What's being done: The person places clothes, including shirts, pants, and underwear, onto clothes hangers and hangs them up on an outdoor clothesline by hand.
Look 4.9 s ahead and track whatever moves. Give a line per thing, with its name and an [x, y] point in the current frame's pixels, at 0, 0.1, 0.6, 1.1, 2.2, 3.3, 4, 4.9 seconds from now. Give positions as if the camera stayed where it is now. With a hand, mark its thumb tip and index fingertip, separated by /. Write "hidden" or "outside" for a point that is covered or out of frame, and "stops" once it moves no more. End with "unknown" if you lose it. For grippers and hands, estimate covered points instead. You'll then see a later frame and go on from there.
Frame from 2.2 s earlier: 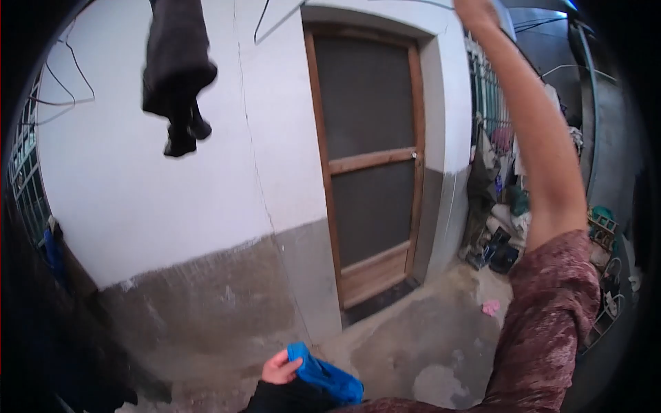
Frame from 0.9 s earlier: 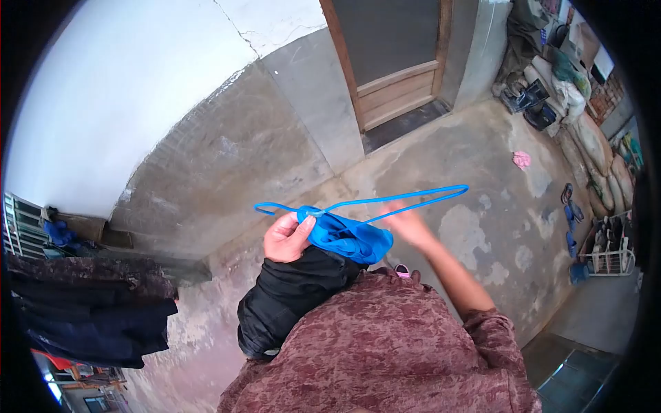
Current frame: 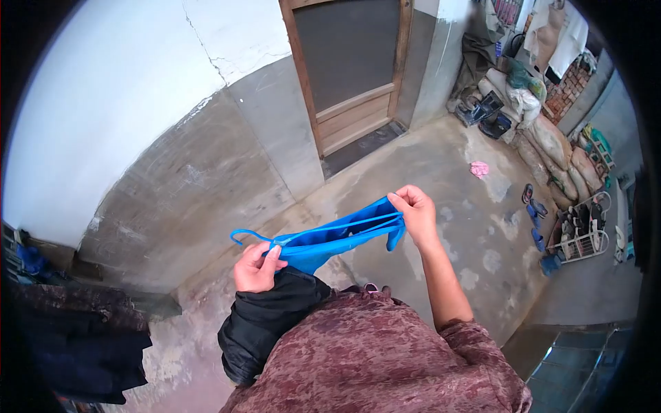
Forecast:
blue T-shirt: [336, 237] [341, 237] [361, 250] [364, 270] [392, 246] [395, 244] [385, 258] [486, 95]
bright blue plastic hanger: [315, 231] [320, 231] [291, 253] [318, 246] [366, 193] [354, 189] [359, 199] hidden
black pants: [266, 318] [268, 317] [271, 317] [279, 305] [279, 291] [270, 303] [267, 311] [268, 312]
left hand: [275, 249]/[274, 243] [279, 249]/[277, 244] [297, 258]/[295, 255] [283, 251]/[283, 246] [310, 221]/[311, 215] [299, 225]/[299, 217] [302, 233]/[303, 226] [285, 229]/[283, 216]
right hand: [390, 195]/[394, 201] [394, 196]/[399, 201] [389, 210]/[396, 207] [366, 260]/[364, 245] [451, 218]/[463, 216] [453, 212]/[450, 198] [451, 221]/[455, 211] unknown

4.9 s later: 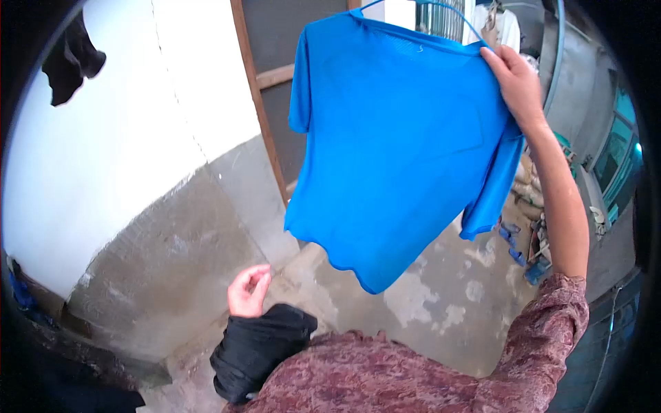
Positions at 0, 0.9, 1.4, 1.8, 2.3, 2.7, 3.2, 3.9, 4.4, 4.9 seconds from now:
blue T-shirt: [398, 145] outside [296, 4] hidden hidden hidden hidden hidden hidden hidden
black pants: [258, 349] [255, 339] [254, 334] [246, 354] [276, 336] [226, 277] [266, 261] [245, 255] [253, 289] [174, 389]
brown pants with white pockets: hidden hidden hidden [219, 399] [247, 369] [239, 370] [230, 390] [271, 398] [261, 406] outside
left hand: [267, 277]/[264, 268] [253, 277]/[253, 272] [252, 286]/[253, 281] [276, 279]/[280, 275] [330, 279]/[331, 276] [266, 280]/[284, 280] [242, 296]/[246, 286] [275, 303]/[268, 295] [269, 325]/[271, 318] outside/[140, 409]

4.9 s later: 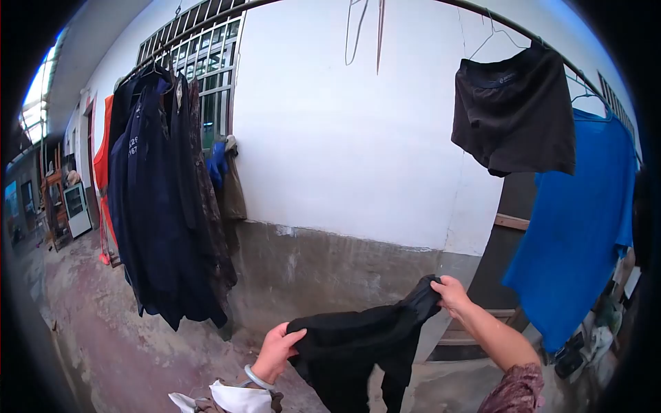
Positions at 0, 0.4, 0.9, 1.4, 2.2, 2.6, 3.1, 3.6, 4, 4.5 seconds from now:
black pants: [362, 346] [310, 344] [294, 308] [278, 308] [256, 306] [262, 307] [289, 319] [288, 314] [284, 318] [307, 269]
lilac wire hanger: [355, 29] [355, 29] [343, 40] [316, 132] [284, 276] [304, 271] [300, 278] [297, 274] [292, 269] [299, 171]
brown pants with white pockets: [232, 400] [233, 368] [225, 319] [214, 315] [199, 309] [203, 314] [197, 313] [204, 312] [197, 310] [186, 317]
left hand: [303, 329]/[306, 331] [308, 305]/[311, 304] [291, 276]/[294, 270] unknown
right hand: [433, 281]/[434, 284] [346, 149]/[351, 140] [357, 1]/[362, 2] unknown

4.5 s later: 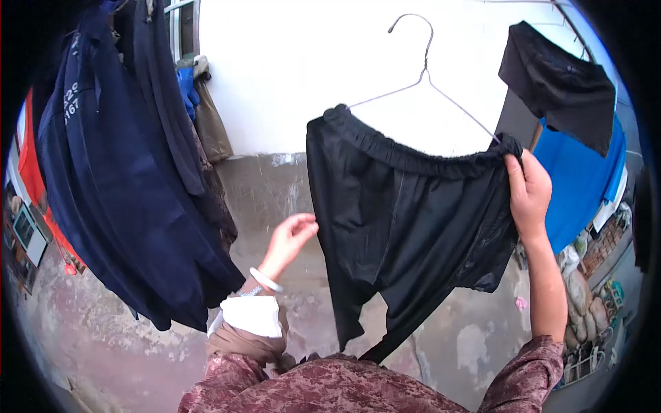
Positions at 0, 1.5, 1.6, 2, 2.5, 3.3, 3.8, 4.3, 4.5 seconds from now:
black pants: [403, 217] hidden hidden [271, 69] stops
lilac wire hanger: [423, 103] hidden hidden hidden hidden outside stops
brown pants with white pockets: [248, 330] hidden hidden [312, 411] [429, 376] [489, 351] [511, 337] [524, 317] [521, 319]

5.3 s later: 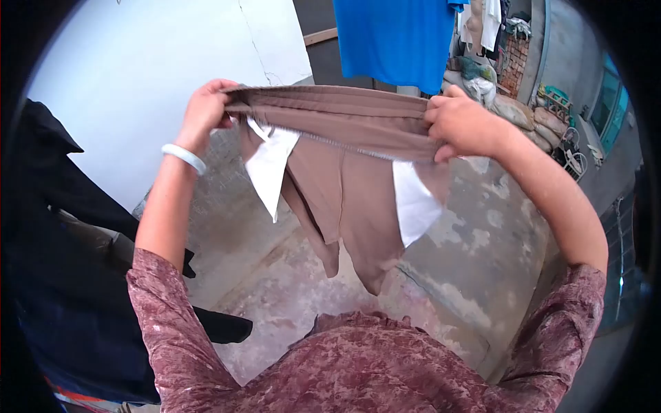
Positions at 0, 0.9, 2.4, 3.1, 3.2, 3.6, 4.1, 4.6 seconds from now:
brown pants with white pockets: [346, 170] [293, 157] [250, 169] [261, 157] [259, 163] [255, 187] [263, 216] [269, 197]
light blue wire hanger: outside outside [378, 71] [311, 100] [306, 102] [285, 99] [245, 155] [248, 159]
left hand: [229, 99]/[240, 92] [212, 101]/[209, 101] [217, 117]/[205, 128] [229, 99]/[223, 108] [226, 102]/[224, 112] [212, 111]/[209, 123] [177, 183]/[163, 199] [178, 187]/[165, 202]
right hand: [442, 158]/[442, 139] outside [475, 87]/[471, 97] [406, 94]/[399, 102] [400, 91]/[391, 99] [312, 209]/[310, 209] [346, 155]/[343, 161] [360, 151]/[361, 158]

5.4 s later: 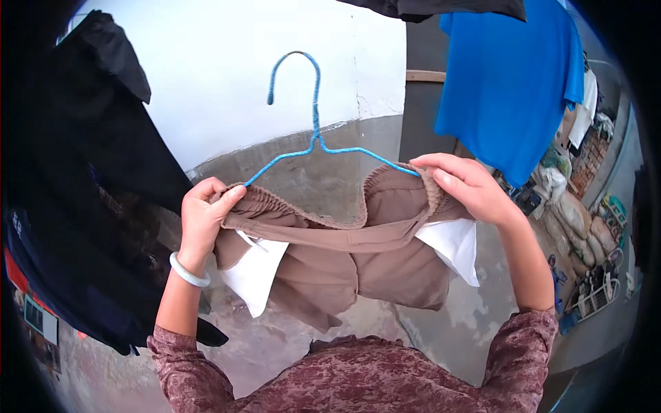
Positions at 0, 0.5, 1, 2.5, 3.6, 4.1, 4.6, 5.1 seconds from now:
brown pants with white pockets: [341, 248] [341, 259] [369, 256] [293, 252] [224, 78] [202, 122] [180, 188] [180, 188]
light blue wire hanger: [322, 170] [353, 179] [359, 177] [259, 11] hidden hidden hidden hidden
left hand: [240, 187]/[225, 203] [215, 158]/[251, 186] [270, 195]/[271, 201] [125, 202]/[116, 182] [164, 323]/[154, 315] unknown
right hand: [439, 171]/[421, 167] [444, 196]/[442, 191] [454, 171]/[450, 173] [512, 63]/[511, 58] unknown

